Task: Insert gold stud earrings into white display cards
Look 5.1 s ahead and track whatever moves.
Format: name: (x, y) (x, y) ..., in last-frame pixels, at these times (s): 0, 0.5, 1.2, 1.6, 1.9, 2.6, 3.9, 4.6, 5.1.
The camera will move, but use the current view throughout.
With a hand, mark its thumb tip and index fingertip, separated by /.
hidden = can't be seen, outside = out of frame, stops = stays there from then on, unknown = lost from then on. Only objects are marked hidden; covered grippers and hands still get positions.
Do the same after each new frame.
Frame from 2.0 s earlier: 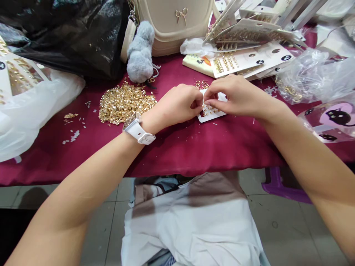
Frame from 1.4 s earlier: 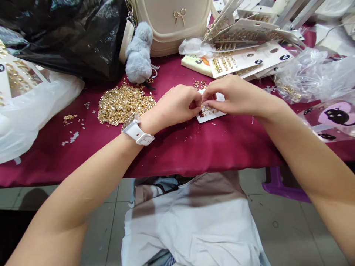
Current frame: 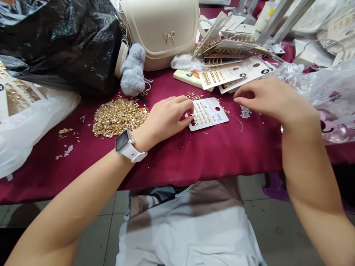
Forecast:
left hand: (190, 117)/(188, 115) (190, 117)/(189, 121) (191, 118)/(189, 123) (192, 119)/(190, 123) (193, 119)/(189, 123) (189, 118)/(189, 123) (192, 120)/(188, 124) (192, 121)/(189, 122) (192, 120)/(191, 122)
right hand: (240, 100)/(238, 101) (198, 112)/(196, 115) (196, 113)/(195, 117) (194, 113)/(195, 117) (196, 113)/(197, 117) (224, 93)/(222, 95) (241, 99)/(240, 99) (201, 114)/(201, 118) (200, 114)/(195, 119)

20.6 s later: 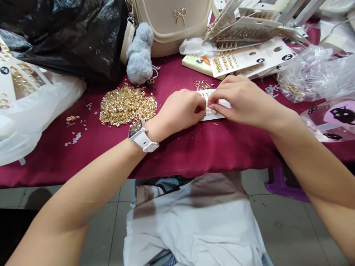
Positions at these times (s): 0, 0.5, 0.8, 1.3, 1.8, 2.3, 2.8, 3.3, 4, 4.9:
white earring display card: (214, 104) (214, 104) (214, 105) (219, 103) (221, 102) (220, 103) (219, 102) (219, 102) (216, 102) (212, 102)
left hand: (202, 109)/(203, 116) (201, 110)/(203, 116) (202, 110)/(203, 115) (201, 110)/(200, 113) (208, 112)/(200, 111) (206, 112)/(199, 115) (204, 111)/(198, 114) (204, 111)/(204, 109) (202, 112)/(201, 110) (201, 110)/(195, 115)
right hand: (211, 104)/(205, 109) (210, 105)/(206, 110) (210, 105)/(205, 110) (257, 88)/(252, 87) (254, 95)/(255, 97) (257, 96)/(254, 99) (255, 97)/(257, 99) (254, 92)/(251, 97) (214, 105)/(208, 110) (210, 106)/(205, 109)

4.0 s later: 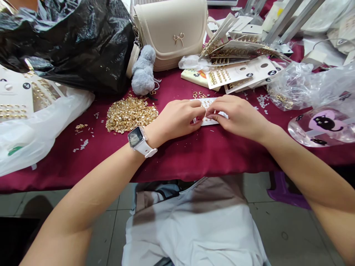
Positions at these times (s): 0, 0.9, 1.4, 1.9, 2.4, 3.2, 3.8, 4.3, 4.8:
left hand: (200, 120)/(199, 119) (198, 118)/(194, 122) (198, 119)/(195, 124) (198, 120)/(193, 126) (197, 120)/(194, 126) (197, 119)/(194, 125) stops

